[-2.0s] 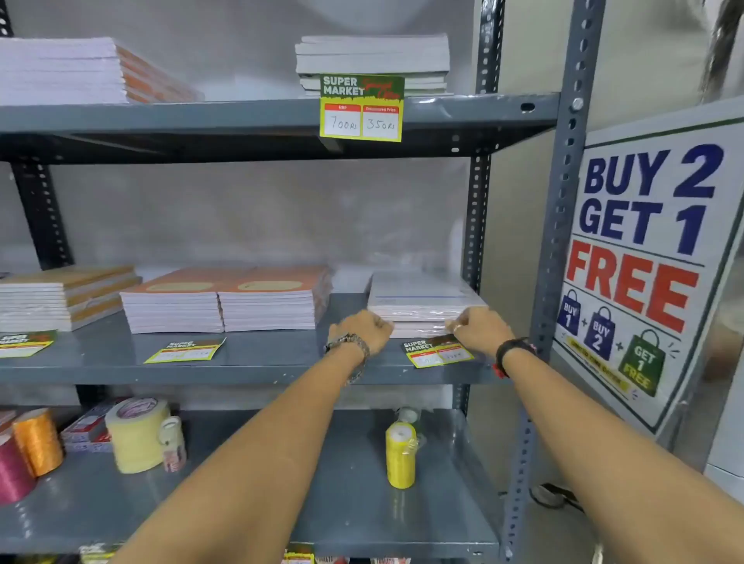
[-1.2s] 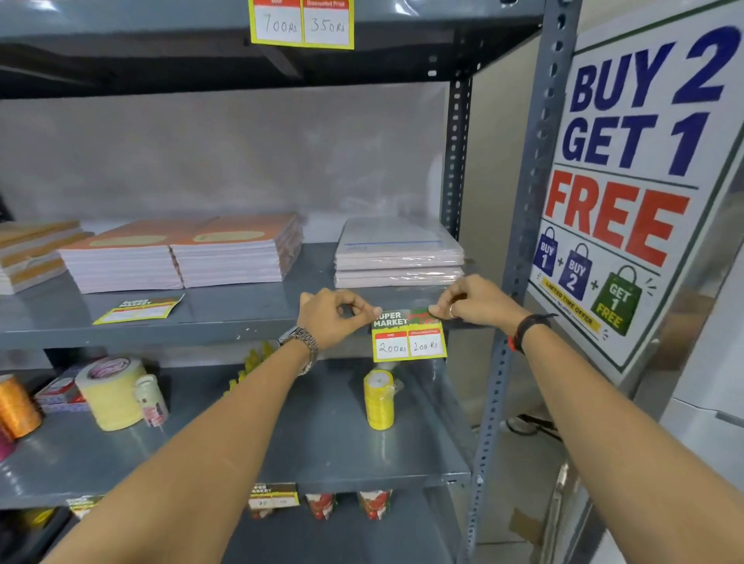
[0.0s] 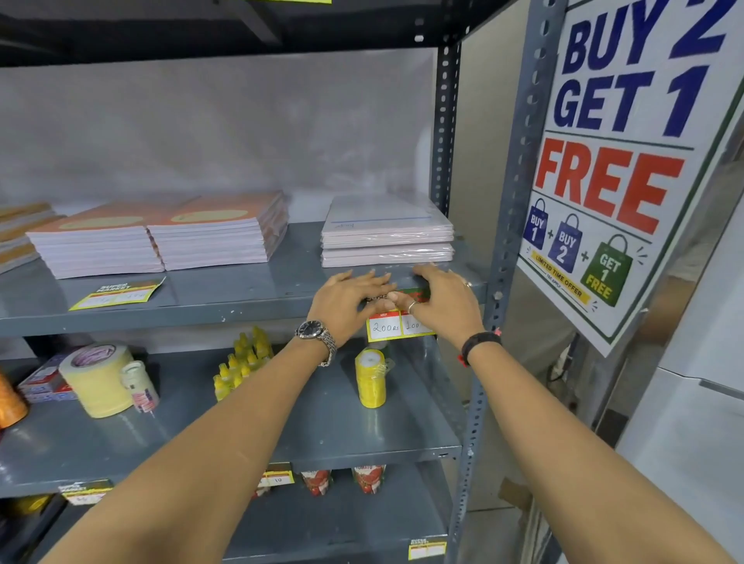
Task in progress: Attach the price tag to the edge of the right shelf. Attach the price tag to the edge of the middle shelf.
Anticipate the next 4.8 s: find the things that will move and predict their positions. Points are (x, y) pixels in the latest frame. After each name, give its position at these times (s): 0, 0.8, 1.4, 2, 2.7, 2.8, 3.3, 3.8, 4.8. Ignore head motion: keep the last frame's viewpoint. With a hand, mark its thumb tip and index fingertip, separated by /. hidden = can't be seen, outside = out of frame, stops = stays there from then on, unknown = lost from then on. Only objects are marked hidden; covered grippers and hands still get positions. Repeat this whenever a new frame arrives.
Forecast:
price tag marked 200 Rs: (399, 322) (399, 315) (393, 315) (412, 314) stops
price tag marked 246 Rs: (117, 293) (117, 293) (117, 293) (117, 293) (128, 295) (123, 292) (105, 338) (114, 334) (125, 332)
left hand: (392, 299)/(395, 282) (388, 300)/(388, 283) (387, 288)/(387, 281) (89, 260)/(91, 251) (101, 278)/(104, 288) (101, 280)/(96, 287) (77, 319)/(77, 318) (87, 315)/(83, 317) (98, 316)/(120, 296)
right hand: (392, 296)/(413, 272) (423, 302)/(415, 271) (403, 295)/(413, 271) (242, 264)/(259, 261) (144, 283)/(158, 282) (147, 275)/(152, 279) (132, 318)/(153, 316) (147, 317)/(157, 317) (145, 316)/(162, 288)

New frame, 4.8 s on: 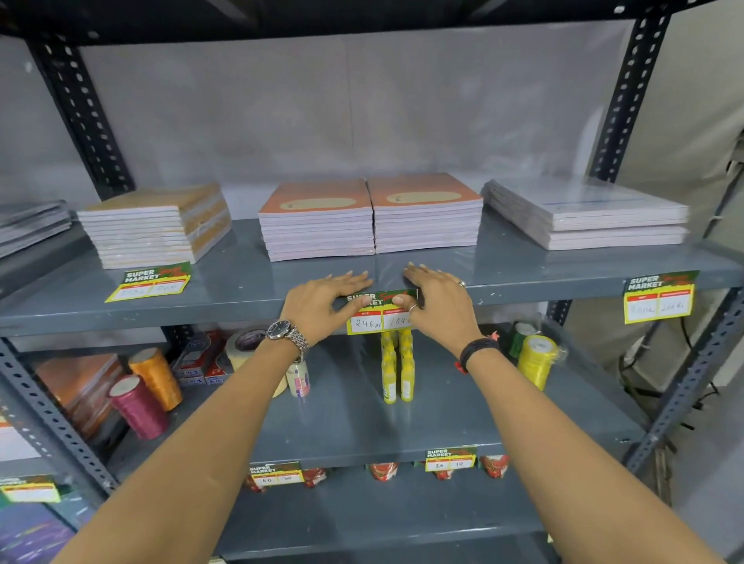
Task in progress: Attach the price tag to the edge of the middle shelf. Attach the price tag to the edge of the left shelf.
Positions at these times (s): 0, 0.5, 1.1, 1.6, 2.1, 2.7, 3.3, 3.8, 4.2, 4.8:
price tag marked 160/80 Rs: (150, 283) (150, 283) (150, 283) (150, 283) (149, 281) (100, 302) (95, 339) (90, 338) (100, 340) (109, 336)
left hand: (370, 298)/(373, 278) (379, 297)/(367, 280) (377, 294)/(369, 281) (236, 286)/(245, 265) (114, 271)/(120, 282) (67, 280)/(68, 278) (66, 321)/(56, 323) (65, 320)/(48, 314) (77, 318)/(107, 286) (80, 318)/(103, 290)
right hand: (401, 298)/(405, 270) (387, 296)/(405, 271) (387, 295)/(406, 274) (360, 277)/(390, 281) (159, 261)/(190, 266) (126, 277)/(136, 277) (122, 315)/(125, 316) (114, 317)/(119, 316) (80, 319)/(141, 291) (122, 327)/(141, 287)

